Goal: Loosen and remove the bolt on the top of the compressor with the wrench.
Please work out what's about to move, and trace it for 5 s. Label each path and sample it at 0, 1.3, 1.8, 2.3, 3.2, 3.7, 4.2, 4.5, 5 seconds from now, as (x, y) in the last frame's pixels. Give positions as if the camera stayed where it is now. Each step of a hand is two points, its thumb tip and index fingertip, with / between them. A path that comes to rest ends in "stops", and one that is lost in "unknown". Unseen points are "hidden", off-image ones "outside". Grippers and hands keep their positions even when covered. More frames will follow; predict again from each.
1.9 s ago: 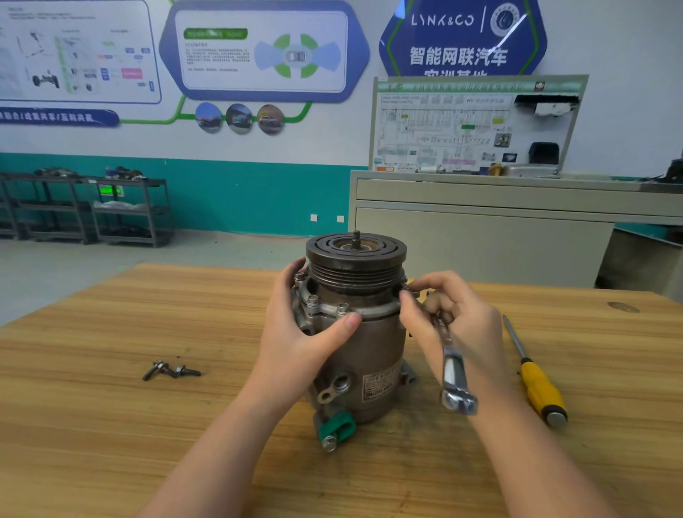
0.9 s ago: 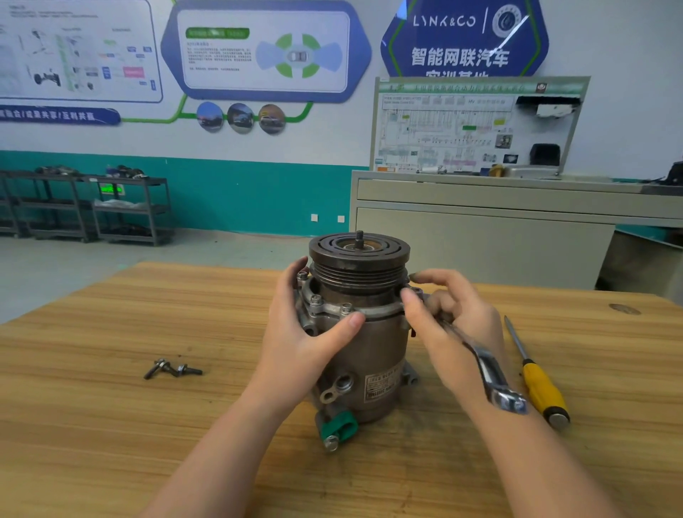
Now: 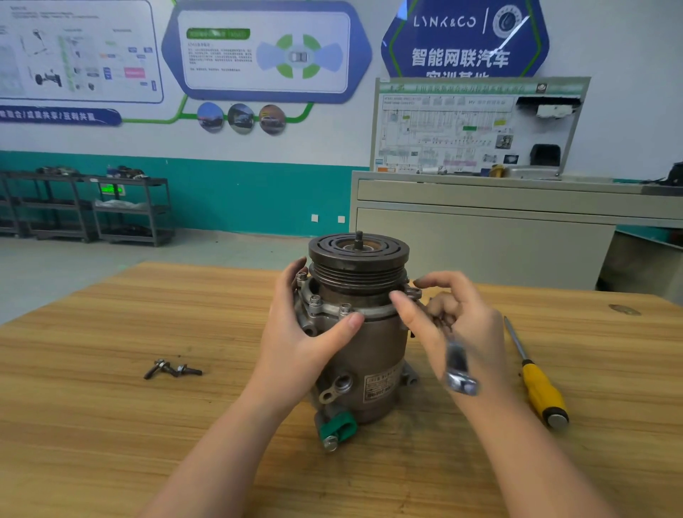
silver offset ring wrench: (454, 350) (483, 382) (516, 341) (476, 351) (505, 294) (560, 259) (486, 367) (521, 296) (570, 272)
metal compressor with pulley: (357, 336) (359, 337) (347, 337) (347, 337) (343, 348) (343, 342) (344, 348) (351, 349) (353, 347)
steel bolt: (412, 293) (390, 301) (189, 340) (190, 360) stops
steel bolt: (345, 311) (345, 311) (345, 311) (341, 310) (406, 315) (407, 299) (409, 307) (423, 311) (421, 315)
left hand: (365, 322)/(312, 254) (377, 316)/(379, 284) (189, 351)/(195, 341) (248, 281)/(254, 267) (387, 351)/(282, 284) (366, 363)/(297, 278) (351, 350)/(300, 292) (354, 358)/(292, 286) (352, 372)/(312, 292)
right hand: (392, 291)/(411, 293) (393, 301)/(384, 305) (436, 264)/(425, 278) (404, 270)/(390, 283) (478, 272)/(468, 276) (522, 250)/(509, 258) (443, 319)/(420, 307) (504, 285)/(505, 279) (548, 259)/(539, 262)

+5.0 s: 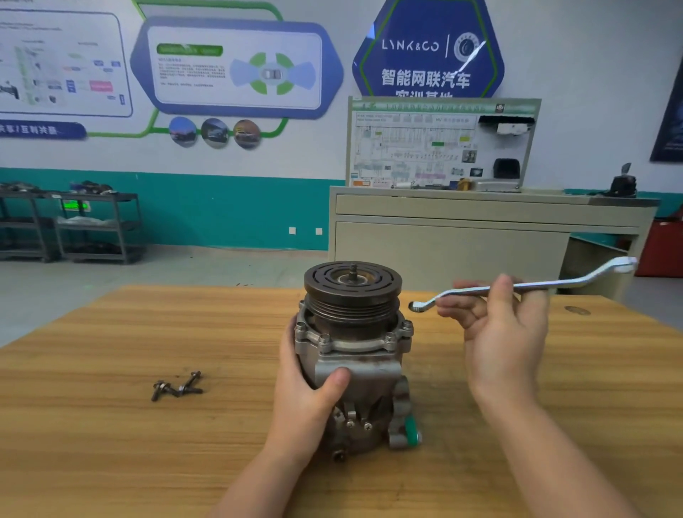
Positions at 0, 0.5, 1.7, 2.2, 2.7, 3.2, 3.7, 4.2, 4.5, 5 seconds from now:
silver offset ring wrench: (523, 286) (527, 367) (492, 364) (444, 291) (450, 311) (467, 318) (466, 325) (455, 329) (461, 331) (462, 331)
left hand: (354, 378)/(309, 310) (340, 373)/(310, 310) (293, 329)/(339, 337) (295, 331)/(336, 329) (294, 328)/(334, 329) (292, 328)/(334, 332) (293, 330)/(334, 336) (290, 330)/(332, 340) (290, 330)/(333, 338) (292, 329)/(329, 331)
right hand: (506, 275)/(499, 279) (463, 324)/(461, 321) (438, 325)/(430, 316) (432, 282)/(432, 286) (399, 328)/(395, 321) (409, 320)/(399, 314) (409, 317)/(399, 317) (407, 322)/(395, 316) (406, 318)/(398, 317) (407, 314)/(396, 316)

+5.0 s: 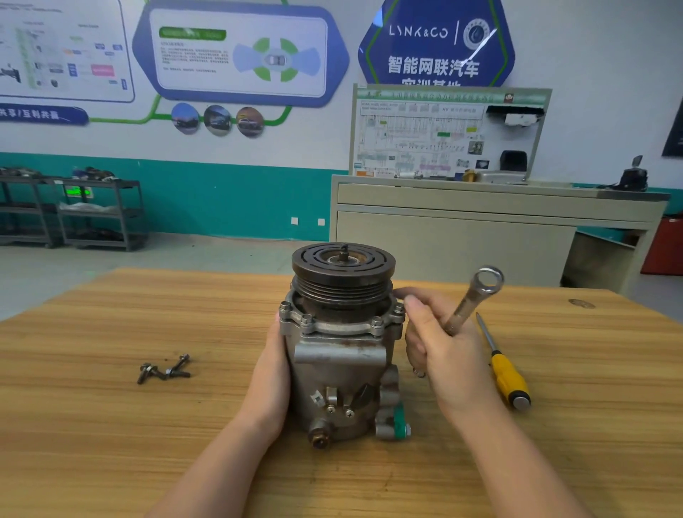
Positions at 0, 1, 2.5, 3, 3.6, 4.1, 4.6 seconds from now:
silver offset ring wrench: (459, 316) (452, 315) (495, 311) (469, 304) (451, 299) (534, 318) (468, 343)
metal compressor with pulley: (343, 342) (342, 341) (327, 342) (322, 341) (332, 339) stops
steel bolt: (399, 308) (395, 308) (158, 369) stops
steel bolt: (377, 325) (377, 325) (377, 325) (380, 323) (383, 321) (392, 296) (395, 299)
left hand: (282, 312)/(320, 315) (283, 309)/(325, 322) (147, 366)/(153, 355) (313, 341)/(297, 246) (335, 333)/(301, 247) (390, 342)/(286, 273) (349, 333)/(275, 258)
right hand: (401, 298)/(389, 299) (393, 300)/(396, 302) (505, 266)/(476, 321) unknown

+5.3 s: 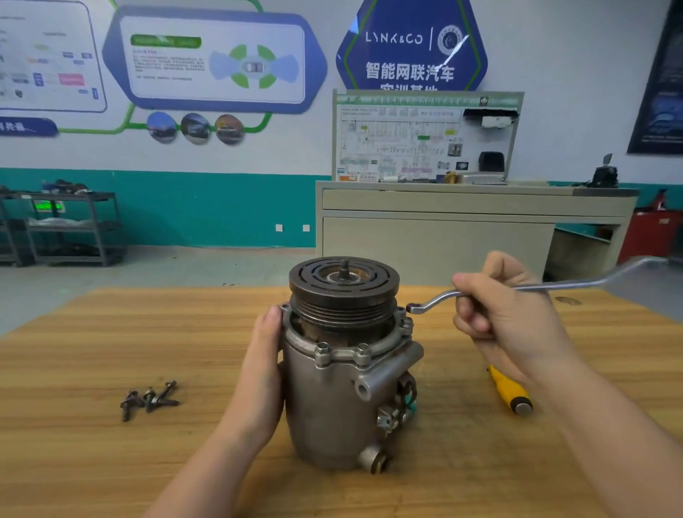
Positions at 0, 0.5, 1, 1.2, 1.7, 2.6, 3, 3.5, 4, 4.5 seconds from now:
silver offset ring wrench: (539, 286) (536, 336) (519, 334) (482, 313) (524, 338) (451, 287) (522, 345) (475, 302) (518, 327) (532, 348)
metal compressor with pulley: (345, 361) (335, 365) (328, 366) (322, 368) stops
steel bolt: (402, 316) (395, 311) (388, 321) (377, 331) stops
left hand: (284, 305)/(314, 303) (280, 325)/(281, 314) (272, 307)/(295, 302) (262, 292)/(306, 316) (263, 293)/(307, 302) stops
right hand: (450, 277)/(498, 294) (434, 288)/(456, 326) (411, 295)/(438, 322) (413, 307)/(450, 307) (431, 302)/(470, 335) (404, 281)/(447, 294) (420, 299)/(436, 339) (416, 294)/(451, 302) (425, 288)/(440, 331) (404, 311)/(443, 334)

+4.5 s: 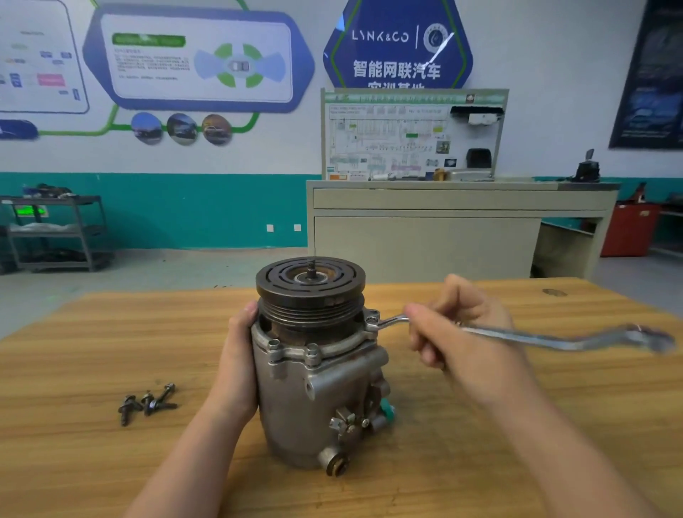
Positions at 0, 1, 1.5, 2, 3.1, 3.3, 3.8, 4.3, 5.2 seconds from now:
silver offset ring wrench: (518, 337) (409, 375) (412, 285) (495, 365) (416, 291) (419, 279) (491, 332) (444, 281) (449, 364)
right hand: (397, 307)/(435, 327) (355, 308)/(385, 357) (391, 276)/(411, 286) (391, 296)/(404, 346) (385, 288)/(404, 291) (392, 262)/(413, 279) (389, 293)/(409, 327) (409, 259)/(418, 282) (371, 324)/(397, 322)

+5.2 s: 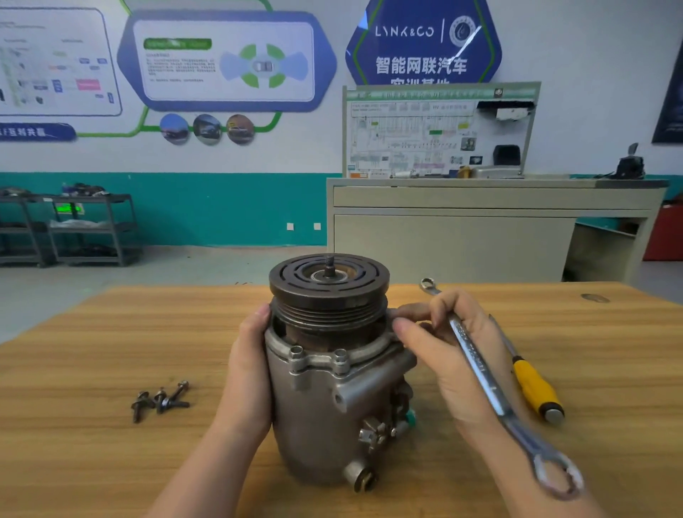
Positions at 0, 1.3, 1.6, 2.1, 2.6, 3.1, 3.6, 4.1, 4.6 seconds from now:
silver offset ring wrench: (486, 379) (485, 336) (492, 333) (468, 339) (484, 337) (477, 339) (470, 342) (492, 340) (479, 342)
steel bolt: (395, 323) (396, 308) stops
left hand: (269, 303)/(312, 304) (269, 323)/(276, 321) (268, 325)/(275, 321) (263, 319)/(275, 323) (267, 324)/(276, 321) (266, 324)/(275, 323) (222, 323)/(273, 323) (228, 323)/(277, 317) (230, 325)/(274, 316)
right hand: (394, 329)/(425, 328) (395, 307)/(425, 303) (399, 305)/(433, 307) (394, 311)/(430, 307) (403, 304)/(433, 308) (403, 312)/(435, 307) (394, 309)/(430, 306) (402, 305)/(429, 307) (402, 306)/(429, 309)

